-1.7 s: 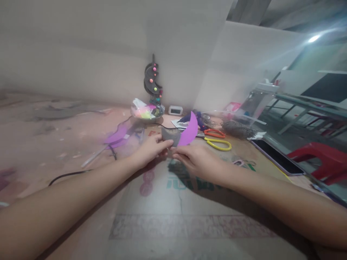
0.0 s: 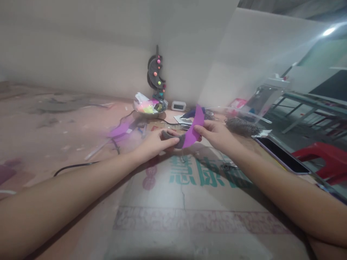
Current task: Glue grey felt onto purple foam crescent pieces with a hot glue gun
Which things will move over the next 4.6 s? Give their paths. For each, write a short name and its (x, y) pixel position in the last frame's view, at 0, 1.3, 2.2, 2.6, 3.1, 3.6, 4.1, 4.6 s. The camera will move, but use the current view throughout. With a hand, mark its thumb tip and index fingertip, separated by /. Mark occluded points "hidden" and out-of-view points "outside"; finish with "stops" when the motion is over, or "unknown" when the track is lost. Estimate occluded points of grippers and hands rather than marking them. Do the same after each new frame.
purple foam crescent with grey wrapping: (189, 137) (189, 134) (187, 126) (177, 119) (191, 144) (193, 147) (187, 128) (177, 124)
right hand: (193, 125)/(194, 134) (190, 132)/(191, 137) (191, 127)/(190, 136) (184, 147)/(182, 150) (194, 140)/(192, 141) (198, 132)/(197, 134) (197, 125)/(195, 132) (186, 137)/(185, 138)

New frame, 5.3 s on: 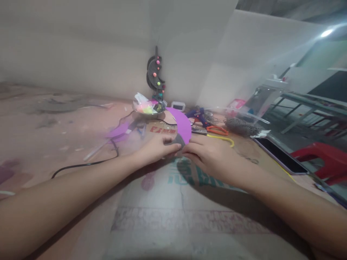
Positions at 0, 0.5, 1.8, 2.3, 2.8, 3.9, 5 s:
purple foam crescent with grey wrapping: (184, 131) (195, 152) (210, 179) (191, 135) (186, 133) stops
left hand: (182, 147)/(175, 154) (187, 165)/(179, 170) (190, 194)/(178, 196) (186, 152)/(179, 160) (186, 148)/(181, 154) stops
right hand: (188, 151)/(185, 153) (197, 140)/(197, 142) (190, 134)/(192, 136) (206, 129)/(200, 140) (201, 147)/(202, 145) (203, 150)/(202, 153) (199, 147)/(197, 147)

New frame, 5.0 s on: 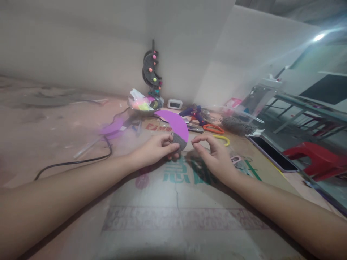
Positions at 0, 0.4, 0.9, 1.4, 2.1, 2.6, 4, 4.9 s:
purple foam crescent with grey wrapping: (180, 129) (184, 132) (186, 133) (186, 133) (191, 139) (194, 142) (195, 142) (192, 136)
left hand: (181, 146)/(177, 151) (182, 150)/(177, 156) (181, 151)/(176, 157) (182, 151)/(177, 158) (182, 157)/(178, 163) (182, 161)/(176, 167) (182, 155)/(179, 157) (181, 144)/(178, 146)
right hand: (195, 145)/(193, 145) (191, 145)/(192, 149) (188, 148)/(191, 153) (192, 141)/(191, 149) (186, 150)/(183, 151) (187, 149)/(186, 150) (186, 150)/(186, 153) (186, 150)/(186, 153)

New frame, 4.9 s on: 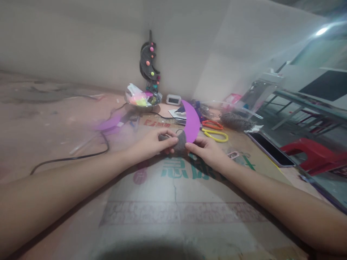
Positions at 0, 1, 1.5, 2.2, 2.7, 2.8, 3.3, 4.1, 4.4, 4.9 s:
purple foam crescent with grey wrapping: (190, 131) (191, 131) (193, 132) (196, 138) (194, 136) (195, 136) (197, 139) (194, 131) (195, 131) (187, 152)
left hand: (179, 139)/(176, 142) (177, 142)/(171, 150) (179, 144)/(171, 152) (180, 152)/(175, 157) (180, 150)/(174, 155) (179, 150)/(174, 155) (180, 153)/(176, 157) (178, 146)/(178, 121) (176, 138)/(173, 136) (173, 131)/(171, 130)
right hand: (184, 145)/(184, 149) (185, 145)/(187, 148) (191, 136)/(189, 141) (188, 139)/(188, 143) (193, 135)/(190, 139) (192, 136)/(190, 139) (188, 140)/(189, 144) (190, 136)/(190, 141) (191, 136)/(191, 142) (189, 142)/(184, 140)

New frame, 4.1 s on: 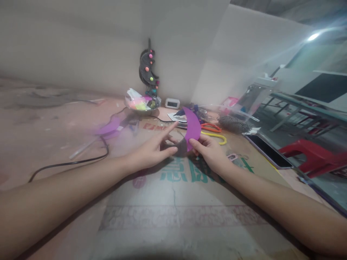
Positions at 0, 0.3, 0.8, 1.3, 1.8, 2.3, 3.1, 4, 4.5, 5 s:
purple foam crescent with grey wrapping: (192, 134) (193, 134) (186, 155) (182, 155) (181, 159) (181, 152) stops
blue hot glue gun: (193, 110) (193, 110) (193, 110) (193, 110) (193, 110) (193, 110) (193, 110) (193, 110) (190, 111) (202, 103)
left hand: (176, 149)/(176, 124) (175, 141)/(172, 139) (172, 135)/(170, 133) (174, 136)/(168, 147) (174, 139)/(168, 148) (170, 134)/(163, 144) (172, 135)/(165, 144) stops
right hand: (189, 140)/(188, 144) (190, 139)/(190, 145) (187, 145)/(182, 143) (192, 144)/(191, 137) (193, 143)/(188, 144) (206, 136)/(199, 142) (189, 150)/(187, 144) (213, 126)/(212, 125) (189, 119)/(193, 117) (198, 113)/(197, 116)

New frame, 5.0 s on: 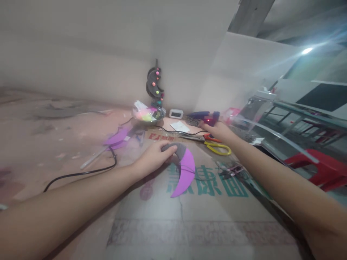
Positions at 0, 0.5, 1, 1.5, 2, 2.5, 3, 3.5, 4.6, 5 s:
blue hot glue gun: (207, 117) (213, 155) (210, 160) (207, 164) (207, 165) (207, 165) (209, 164) (210, 162) (212, 158) (212, 157)
right hand: (202, 124)/(201, 127) (206, 161)/(206, 162) unknown

